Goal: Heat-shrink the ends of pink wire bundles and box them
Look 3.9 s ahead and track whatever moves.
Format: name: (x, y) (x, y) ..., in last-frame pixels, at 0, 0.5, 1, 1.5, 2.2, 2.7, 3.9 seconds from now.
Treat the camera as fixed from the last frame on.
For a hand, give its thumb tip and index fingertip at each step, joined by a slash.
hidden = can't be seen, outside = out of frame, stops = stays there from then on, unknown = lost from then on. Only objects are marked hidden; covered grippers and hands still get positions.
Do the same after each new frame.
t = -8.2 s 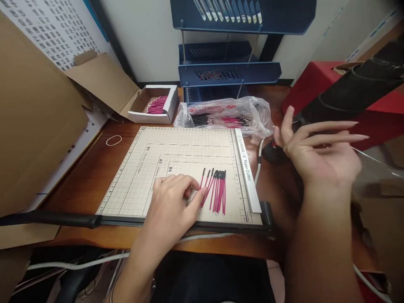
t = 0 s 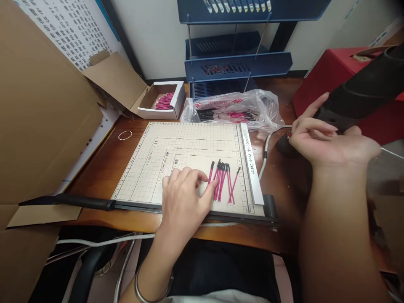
bundle of pink wires with black tips: (222, 182) (221, 181) (220, 179) (217, 177) (207, 168) (202, 172) (198, 171)
left hand: (211, 181)/(206, 184) (209, 182)/(206, 185) (234, 193)/(209, 181) (222, 187)/(209, 179) (189, 170)/(188, 176) (195, 175)/(193, 179) (186, 173)/(179, 184)
right hand: (384, 133)/(358, 113) (367, 130)/(315, 111) (242, 187)/(253, 210) (239, 193)/(239, 205) (263, 196)/(255, 190) (258, 196)/(250, 198) (264, 206)/(257, 200)

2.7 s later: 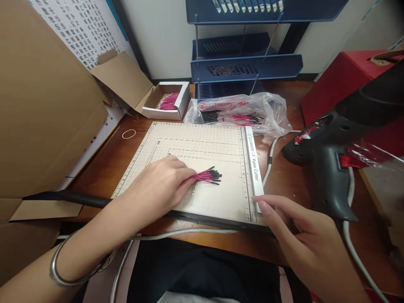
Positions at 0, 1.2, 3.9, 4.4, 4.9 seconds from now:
bundle of pink wires with black tips: (203, 176) (198, 177) hidden (169, 99) hidden
left hand: (196, 178)/(194, 183) (187, 176)/(180, 187) unknown
right hand: (261, 206)/(252, 206) (268, 216)/(259, 209) (256, 201)/(254, 187) (251, 197)/(253, 182) (253, 192)/(255, 180)

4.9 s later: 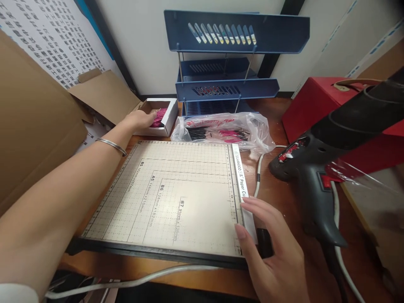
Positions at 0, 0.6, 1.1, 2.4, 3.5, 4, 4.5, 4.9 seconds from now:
bundle of pink wires with black tips: hidden hidden hidden (217, 136) (217, 209) (212, 209) (214, 211) (220, 207)

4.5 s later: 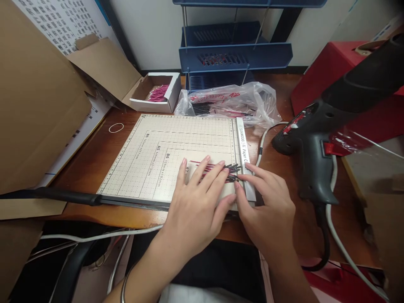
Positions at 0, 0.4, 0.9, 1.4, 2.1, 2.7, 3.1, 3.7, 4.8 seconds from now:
left hand: (231, 194)/(229, 170) (219, 170)/(221, 170) (232, 189)/(230, 164) (231, 193)/(231, 168) (232, 196)/(234, 172) (214, 196)/(224, 168) (201, 197)/(211, 212) (190, 191)/(197, 203) (227, 197)/(223, 171)
right hand: (240, 183)/(239, 176) (241, 181)/(238, 172) (242, 184)/(234, 174) (242, 185)/(235, 169) (242, 185)/(236, 173) (237, 183)/(236, 166) (238, 184)/(236, 167) (234, 186)/(232, 174) (238, 182)/(235, 176)

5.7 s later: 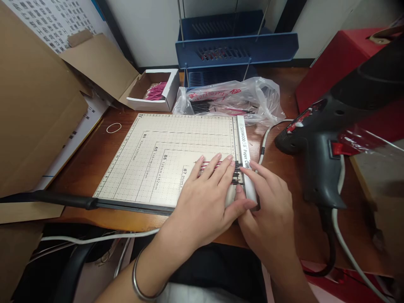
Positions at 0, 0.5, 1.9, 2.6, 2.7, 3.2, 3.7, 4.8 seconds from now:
left hand: (256, 203)/(235, 163) (262, 191)/(235, 157) (271, 229)/(243, 179) (251, 218)/(229, 174) (259, 226)/(232, 176) (261, 230)/(233, 173) (252, 223)/(233, 178) (250, 226)/(230, 177)
right hand: (241, 188)/(241, 170) (248, 190)/(248, 167) (250, 190)/(245, 166) (246, 192)/(245, 166) (246, 191)/(245, 165) (244, 187)/(245, 165) (243, 180)/(244, 159) (243, 176)/(246, 158)

